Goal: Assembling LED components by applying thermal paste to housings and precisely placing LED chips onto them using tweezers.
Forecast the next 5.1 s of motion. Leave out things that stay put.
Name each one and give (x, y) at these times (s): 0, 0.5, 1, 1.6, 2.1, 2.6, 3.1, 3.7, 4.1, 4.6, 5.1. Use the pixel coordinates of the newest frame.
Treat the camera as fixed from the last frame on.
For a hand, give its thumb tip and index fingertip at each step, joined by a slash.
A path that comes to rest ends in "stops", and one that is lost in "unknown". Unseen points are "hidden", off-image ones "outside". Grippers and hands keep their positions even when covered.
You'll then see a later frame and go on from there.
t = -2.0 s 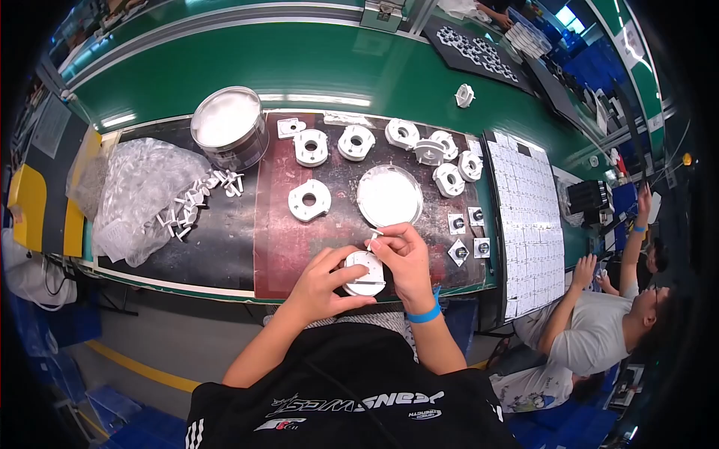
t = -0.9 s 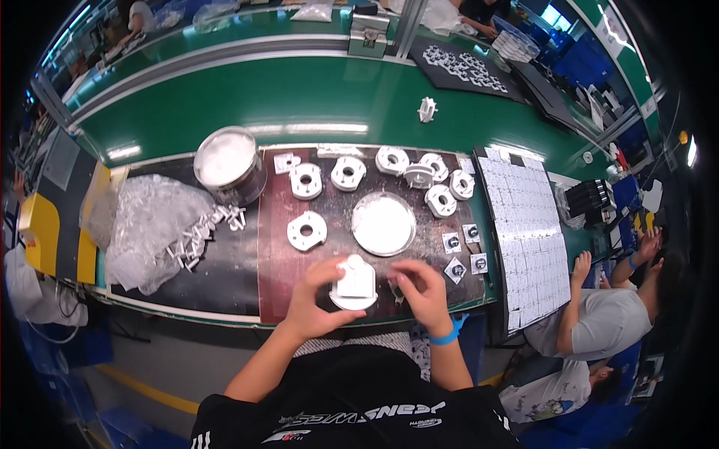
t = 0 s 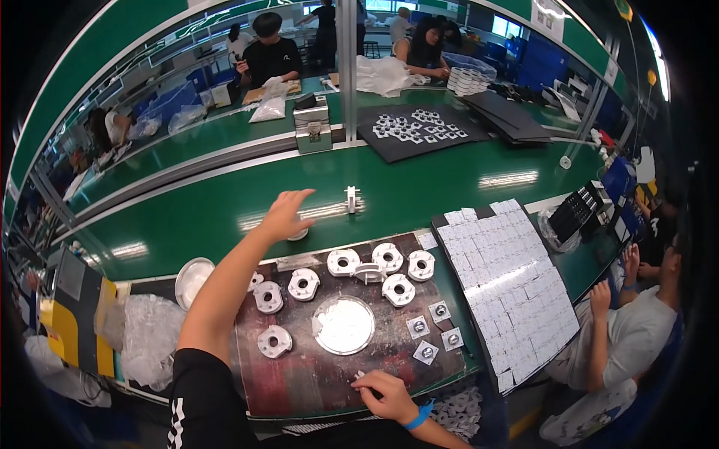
white round housing with square plate: (298, 231) (257, 225) stops
white flat-headed pin: (268, 251) (254, 214) stops
white round plastic housing: (353, 200) (359, 202) (319, 377) (297, 385) (299, 384) (297, 382) (300, 383) (308, 389) (312, 389) (314, 388) (317, 385)
square plate with dark round hub: (426, 352) (426, 352) (422, 351) (340, 390) (307, 372) (305, 372) (308, 376) (317, 382) stops
left hand: (313, 225)/(312, 191) (345, 207)/(342, 197) (315, 390)/(305, 378) (318, 403)/(298, 380) (304, 386)/(300, 372) (315, 389)/(301, 361) (319, 389)/(302, 363) (326, 396)/(309, 370) stops
right hand: (362, 388)/(356, 382) (367, 386)/(363, 381) (423, 357)/(427, 346) (347, 398)/(344, 383) (333, 394)/(327, 376) (320, 383)/(310, 372) (322, 385)/(315, 378) (328, 395)/(322, 387) (334, 397)/(317, 392) (341, 396)/(314, 391) (343, 401)/(325, 389)

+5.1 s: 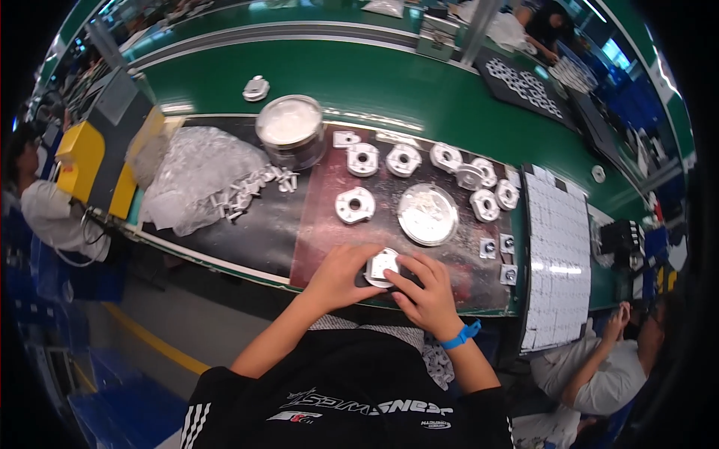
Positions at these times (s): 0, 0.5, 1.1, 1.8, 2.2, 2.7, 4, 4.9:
white round plastic housing: (382, 268) (382, 267) (382, 267) (383, 270) (382, 270) (393, 286) (399, 299) (397, 104)
square plate with dark round hub: (383, 266) (383, 265) (383, 265) (385, 267) (385, 267) (395, 281) (402, 294) (399, 100)
white flat-headed pin: hidden (233, 219) (355, 292) (419, 209) (407, 210) (421, 239) (407, 275) (398, 91)
left hand: (380, 289)/(380, 248) (236, 224)/(228, 213) (354, 300)/(350, 287) (388, 296)/(385, 243) (386, 293)/(382, 243) (394, 315)/(394, 278) (394, 331)/(391, 279) (404, 118)/(387, 88)
right hand: (397, 296)/(387, 276) (401, 304)/(401, 284) (369, 305)/(361, 290) (419, 214)/(425, 211) (414, 215)/(421, 211) (422, 240)/(423, 230) (412, 282)/(409, 272) (429, 286)/(428, 279)

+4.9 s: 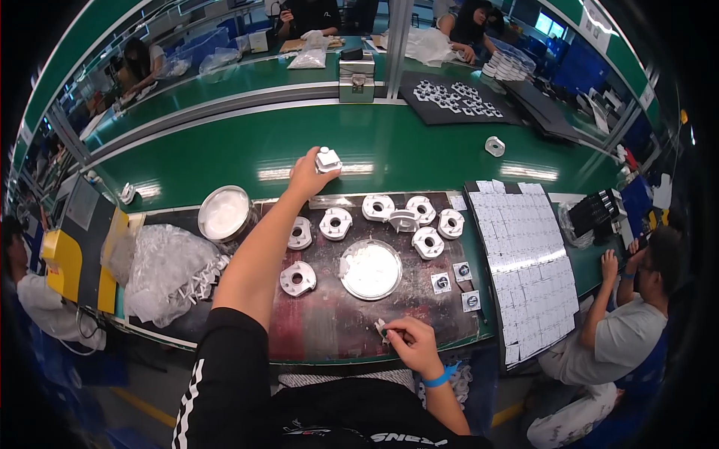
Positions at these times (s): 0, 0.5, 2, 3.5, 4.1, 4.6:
white round plastic housing: (327, 163) (155, 217) stops
square plate with dark round hub: (328, 158) (153, 216) stops
white flat-headed pin: (325, 150) (153, 208) stops
white round plastic housing: (335, 223) (341, 222) (340, 337) (339, 338) (332, 328) (326, 331)
square plate with dark round hub: (440, 283) (440, 283) (351, 328) (344, 332) (342, 322) (335, 323)
left hand: (339, 174)/(317, 148) (348, 224)/(330, 194) (341, 342)/(337, 324) (353, 354)/(340, 316) (329, 336)/(317, 311) (237, 276)/(233, 274)
right hand: (391, 332)/(389, 327) (386, 332)/(384, 327) (355, 347)/(361, 312) (359, 344)/(354, 330) (353, 335)/(341, 327) (347, 340)/(337, 328)

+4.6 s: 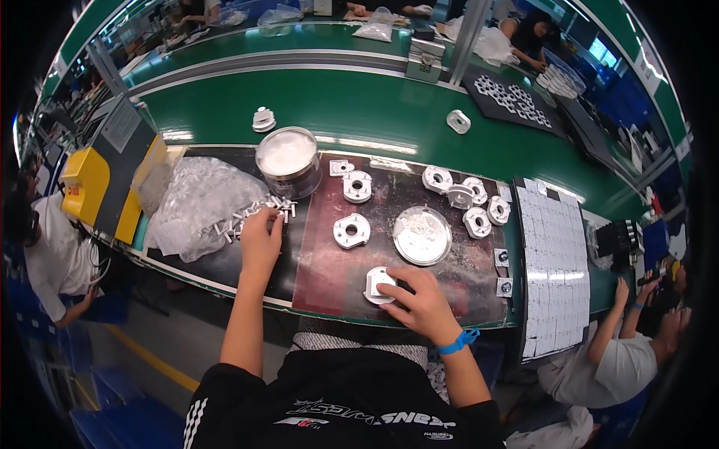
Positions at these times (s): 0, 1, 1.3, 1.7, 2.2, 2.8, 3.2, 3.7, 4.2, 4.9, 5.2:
white round plastic housing: (380, 286) (387, 283) (385, 283) (384, 283) (386, 295) (382, 297) (381, 296) (381, 297) (380, 301) (374, 218) (405, 130)
square plate with dark round hub: (381, 283) (388, 281) (386, 280) (386, 281) (388, 291) (384, 291) (384, 289) (384, 289) (382, 295) (376, 214) (408, 126)
white flat-headed pin: (273, 217) (419, 231) (405, 229) (421, 225) (414, 253) (390, 262) (391, 262) (390, 268) (388, 274) (374, 197) (406, 116)
left hand: (282, 220)/(277, 218) (383, 300)/(376, 263) (387, 307)/(381, 262) (385, 306)/(381, 265) (385, 323)/(389, 294) (381, 326)/(384, 291) (380, 324)/(384, 291) (379, 325)/(382, 291) (375, 329)/(380, 296) (376, 254)/(357, 201) (412, 151)/(393, 114)
right hand: (389, 302)/(384, 287) (413, 242)/(415, 236) (409, 234)/(411, 230) (413, 238)/(414, 225) (415, 262)/(413, 247) (393, 268)/(394, 258) (393, 268)/(394, 257) unknown

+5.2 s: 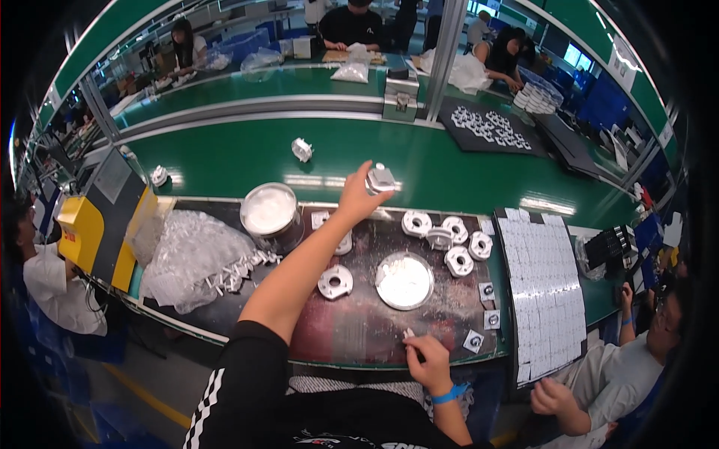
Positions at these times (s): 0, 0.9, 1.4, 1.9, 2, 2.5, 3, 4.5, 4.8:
white round plastic housing: (380, 181) (359, 179) stops
square plate with dark round hub: (382, 177) (360, 175) stops
white flat-headed pin: (380, 167) (362, 167) stops
white round plastic housing: (301, 149) (281, 150) (363, 192) (407, 332) (408, 338) (397, 335) (403, 336) (388, 334) (387, 334)
square plate with dark round hub: (473, 341) (473, 341) (473, 341) (473, 341) (473, 341) (474, 340) (416, 347) (385, 331) (386, 332)
left hand: (391, 197)/(371, 162) (263, 158)/(275, 147) (314, 205)/(324, 194) (384, 361)/(390, 343) (388, 370)/(395, 352) (385, 349)/(379, 316) (399, 372)/(395, 341) (384, 350)/(381, 317) (384, 350)/(381, 317)
right hand: (411, 348)/(408, 342) (406, 355)/(405, 349) (402, 350)/(402, 341) (397, 343)/(396, 327) (399, 341)/(398, 324) (472, 349)/(483, 332) (421, 359)/(424, 341) (394, 346)/(392, 336) (393, 347)/(388, 335)

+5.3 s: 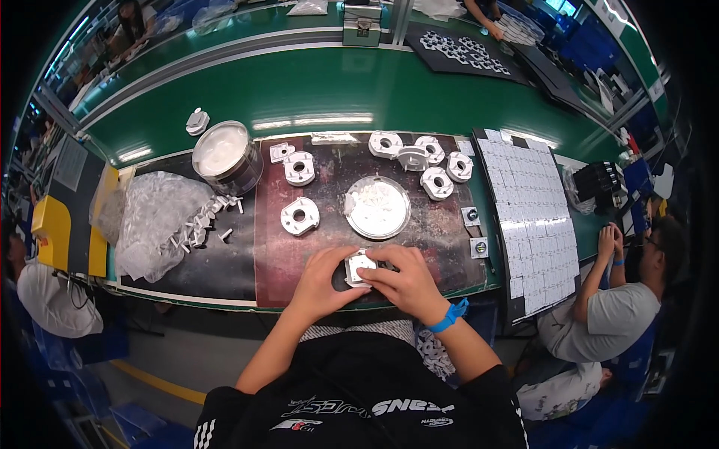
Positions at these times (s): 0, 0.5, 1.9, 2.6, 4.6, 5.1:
white round plastic housing: (359, 269) (360, 267) (362, 269) (363, 270) (356, 282) (357, 289)
square plate with dark round hub: (361, 267) (362, 264) (364, 266) (365, 268) (358, 275) (359, 282)
white flat-headed pin: (226, 235) (226, 234) (357, 208) (378, 223) (358, 246) (359, 258)
left hand: (363, 289)/(354, 250) (233, 240)/(221, 229) (364, 299)/(352, 257) (365, 292)/(352, 249) (359, 308)/(355, 271) (358, 315)/(357, 279)
right hand: (372, 284)/(363, 273) (377, 281)/(381, 253) (366, 211)/(368, 205) (380, 223)/(378, 209) (362, 246)/(362, 237) (368, 263)/(365, 254)

